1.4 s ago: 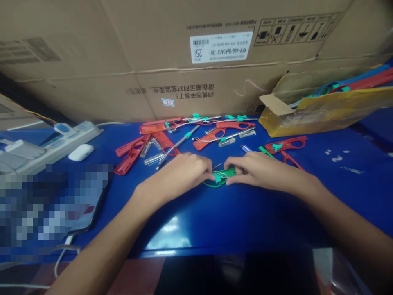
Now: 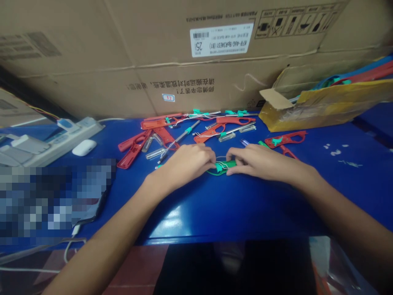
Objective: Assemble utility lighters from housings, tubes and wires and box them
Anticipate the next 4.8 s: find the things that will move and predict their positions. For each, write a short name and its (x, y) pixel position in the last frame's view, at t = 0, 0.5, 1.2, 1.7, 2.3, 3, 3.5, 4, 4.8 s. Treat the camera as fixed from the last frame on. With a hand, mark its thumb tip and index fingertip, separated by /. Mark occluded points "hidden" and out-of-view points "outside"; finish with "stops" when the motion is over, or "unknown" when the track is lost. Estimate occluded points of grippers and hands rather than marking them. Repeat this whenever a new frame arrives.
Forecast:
left hand: (213, 164)/(211, 165) (212, 161)/(215, 164) (213, 162)/(215, 164) (217, 167)/(214, 167) (215, 171)/(214, 163) (200, 170)/(197, 170) (201, 169)/(202, 165) (199, 168)/(217, 169) (199, 169)/(213, 172)
right hand: (227, 173)/(230, 165) (226, 173)/(230, 165) (226, 174)/(230, 165) (225, 172)/(231, 165) (224, 168)/(230, 165) (227, 173)/(220, 170) (224, 173)/(220, 172) (223, 170)/(220, 171) (224, 165)/(221, 170)

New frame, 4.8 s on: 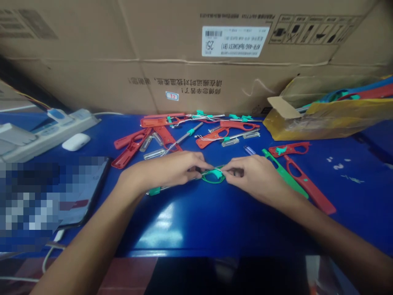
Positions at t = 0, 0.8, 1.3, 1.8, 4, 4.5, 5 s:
green lighter housing half with trigger and tube: (218, 175) (216, 177) (218, 176) (218, 175) (228, 174) stops
clear lighter gas tank: (230, 143) (230, 143) (230, 143) (230, 143) (199, 85) (214, 133) (221, 148)
small white plastic lever: hidden hidden hidden hidden (321, 156) (288, 150) (241, 141)
left hand: (201, 175)/(215, 178) (202, 175)/(211, 180) (201, 173)/(212, 175) (200, 173)/(208, 172) (215, 86)/(216, 88) (214, 141)/(220, 134) (228, 154)/(225, 149)
right hand: (227, 173)/(222, 177) (218, 172)/(215, 170) (223, 170)/(218, 169) (222, 166)/(217, 166) (317, 149)/(333, 153) unknown

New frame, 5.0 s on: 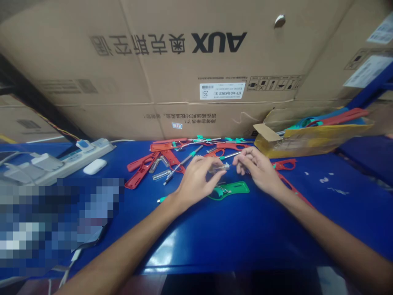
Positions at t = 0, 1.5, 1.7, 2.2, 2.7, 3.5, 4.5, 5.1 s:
clear lighter gas tank: (219, 168) (215, 163) (215, 163) (215, 162) (215, 161) (221, 172) (221, 168) (223, 166)
small white plastic lever: (235, 161) (225, 164) (223, 164) (228, 164) (229, 164) (230, 171) (228, 168) (229, 165)
left hand: (225, 173)/(222, 168) (221, 166)/(222, 163) (221, 166)/(221, 164) (221, 166)/(221, 162) (217, 164)/(220, 154) (225, 176)/(225, 172) (224, 174)/(227, 170) (222, 170)/(225, 164)
right hand: (237, 156)/(240, 161) (228, 164)/(227, 165) (229, 166)/(226, 159) (229, 164)/(227, 167) (230, 165)/(223, 164) (232, 167)/(230, 170) (232, 167)/(229, 170) (235, 163)/(230, 159)

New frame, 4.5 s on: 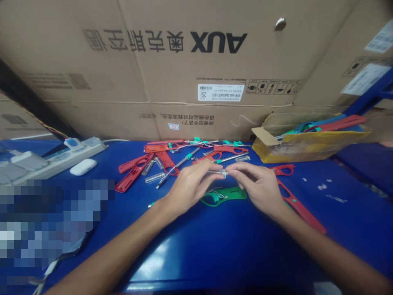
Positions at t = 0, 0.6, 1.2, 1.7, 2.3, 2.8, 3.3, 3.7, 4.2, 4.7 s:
clear lighter gas tank: (217, 172) (219, 170) (242, 175) (234, 185) (233, 185) stops
small white plastic lever: (225, 172) (225, 169) (234, 174) (225, 186) (223, 186) stops
left hand: (221, 178)/(223, 174) (219, 174)/(221, 168) (222, 179)/(222, 172) (219, 186)/(220, 190) stops
right hand: (229, 171)/(226, 174) (233, 167)/(227, 163) (237, 186)/(232, 181) (229, 191)/(228, 188) (228, 191)/(226, 187) (227, 191)/(226, 188) (227, 191)/(226, 188) (226, 190)/(225, 186) (225, 191)/(224, 189) (226, 189)/(225, 186)

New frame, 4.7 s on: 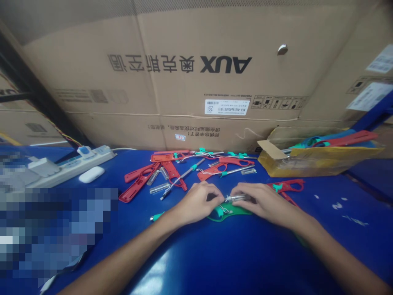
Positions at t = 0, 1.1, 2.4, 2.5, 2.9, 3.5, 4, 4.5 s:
left hand: (223, 198)/(225, 204) (221, 198)/(225, 204) (215, 220)/(216, 207) (215, 218)/(217, 208) (212, 213)/(219, 204) stops

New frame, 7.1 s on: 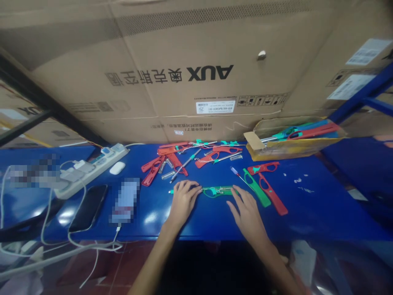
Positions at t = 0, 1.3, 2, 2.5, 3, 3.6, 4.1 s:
green lighter housing cover: (257, 188) (258, 189) (216, 193) stops
right hand: (229, 202)/(229, 188) (262, 195)/(265, 185) (230, 199)/(224, 186) (229, 195)/(222, 188) (229, 194)/(222, 188) (229, 195)/(221, 190) (228, 199)/(223, 192)

